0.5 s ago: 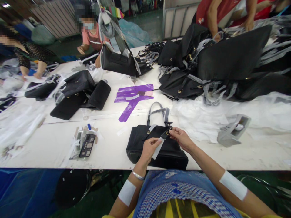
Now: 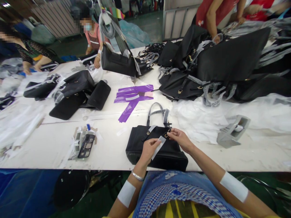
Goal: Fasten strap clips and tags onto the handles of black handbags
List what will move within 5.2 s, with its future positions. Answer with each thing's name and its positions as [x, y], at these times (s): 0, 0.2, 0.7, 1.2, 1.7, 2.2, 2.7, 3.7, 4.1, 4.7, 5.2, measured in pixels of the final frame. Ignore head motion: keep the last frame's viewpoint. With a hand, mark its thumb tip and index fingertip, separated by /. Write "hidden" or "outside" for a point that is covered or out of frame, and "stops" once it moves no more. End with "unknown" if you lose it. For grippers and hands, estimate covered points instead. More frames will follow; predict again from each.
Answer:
white protective wrapping strip: [158, 148] [159, 148] [159, 149] [160, 147] [162, 143] [160, 137] [160, 136] stops
left hand: [161, 141]/[162, 140] [163, 141]/[163, 139] [165, 141]/[164, 138] [164, 137]/[164, 137] [164, 131]/[165, 133] [163, 128]/[163, 129] [162, 130]/[163, 130] [164, 132]/[163, 133] [164, 135]/[162, 136] stops
right hand: [168, 133]/[168, 133] [168, 133]/[168, 133] [166, 137]/[166, 136] [165, 132]/[164, 132] [165, 127]/[164, 128] [164, 130]/[163, 130] [163, 128]/[163, 130] [163, 130]/[161, 132] [230, 135]/[232, 133] [238, 144]/[237, 145] [198, 141]/[197, 141]

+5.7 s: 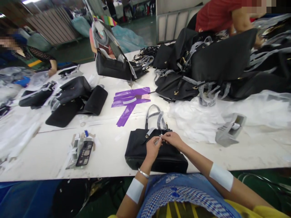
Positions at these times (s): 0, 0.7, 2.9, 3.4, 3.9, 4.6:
black handbag with wrapped handles: [155, 152] [155, 152] hidden [73, 87] stops
black handbag with gold clasp: [176, 87] [176, 87] [176, 87] [177, 85] [176, 76] [171, 131]
right hand: [160, 135]/[163, 140] [161, 139]/[161, 138] [184, 138]/[180, 136] [182, 92]/[185, 95] [186, 72]/[192, 76] [155, 106]/[157, 104]

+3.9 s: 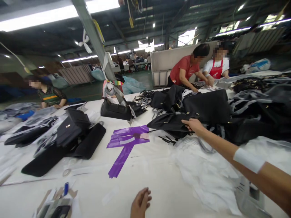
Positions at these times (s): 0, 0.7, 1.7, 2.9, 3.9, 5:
black handbag with gold clasp: [172, 124] [177, 200] [168, 178] [155, 190] hidden [169, 194]
white protective wrapping strip: [127, 140] [127, 140] [127, 140] [127, 140] [127, 157] outside
left hand: [147, 192]/[148, 190] outside [154, 215]/[163, 217] outside [127, 159]/[127, 158] outside
right hand: [180, 120]/[187, 124] [155, 161]/[157, 157] [162, 217]/outside outside unknown

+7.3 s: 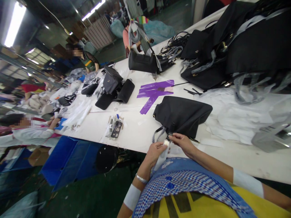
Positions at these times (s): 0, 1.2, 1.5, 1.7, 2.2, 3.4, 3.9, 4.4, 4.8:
white protective wrapping strip: [163, 150] [163, 148] [164, 148] [164, 148] [165, 149] [168, 139] [167, 139] [168, 133] [167, 134]
left hand: [167, 146]/[168, 144] [169, 143]/[169, 139] [169, 142]/[170, 140] [169, 142]/[170, 139] [169, 140]/[171, 140] [160, 146]/[159, 146] [159, 144]/[158, 143] [150, 148]/[149, 147] [151, 148]/[149, 145]
right hand: [169, 137]/[172, 140] [170, 135]/[172, 137] [170, 134]/[172, 136] [170, 135]/[172, 137] [171, 129]/[171, 133] [169, 133]/[169, 134] [167, 134]/[167, 136] [170, 123]/[172, 128] [169, 139]/[162, 136]

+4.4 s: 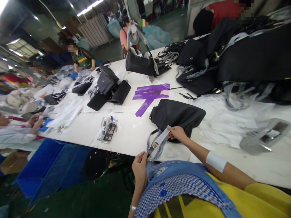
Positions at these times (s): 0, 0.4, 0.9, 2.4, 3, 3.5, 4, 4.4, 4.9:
black handbag with gold clasp: [177, 116] [175, 119] [174, 119] [169, 123] [173, 111] [176, 102] [171, 121] [170, 130] [167, 127]
thin black leather strap: hidden hidden hidden hidden hidden hidden [189, 90] [187, 93] [188, 84]
left hand: [145, 153]/[144, 152] [145, 153]/[144, 150] [145, 142]/[143, 140] [146, 142]/[145, 137] [154, 120]/[151, 111] [167, 100]/[164, 92] [163, 128]/[164, 121] [171, 139]/[172, 139] [167, 121]/[168, 119]
right hand: [165, 127]/[167, 132] [164, 143]/[157, 140] [203, 146]/[201, 143] [160, 112]/[159, 113] unknown

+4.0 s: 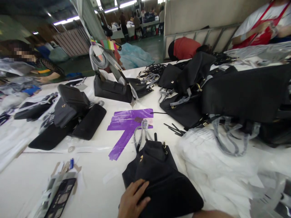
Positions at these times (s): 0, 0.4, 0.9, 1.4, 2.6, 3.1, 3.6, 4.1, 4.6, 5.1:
black handbag with gold clasp: [159, 182] [159, 199] [153, 214] outside [145, 217] outside outside outside outside outside
thin black leather strap: [177, 128] [174, 128] [176, 124] [155, 192] [160, 146] [157, 184] [176, 203] outside outside outside
left hand: [148, 199]/[149, 183] outside [152, 198]/[154, 189] [146, 167]/[149, 171] [151, 156]/[154, 147] [164, 173]/[173, 166] [165, 192]/[168, 186] [174, 211]/[174, 198] outside/[170, 188] outside
right hand: outside [174, 131]/[174, 127] [175, 124]/[173, 124] [164, 195]/[162, 195] [166, 158]/[165, 153] [163, 187]/[162, 181] [184, 199]/[179, 190] [187, 214]/[183, 196] outside/[178, 212] outside/[181, 206]

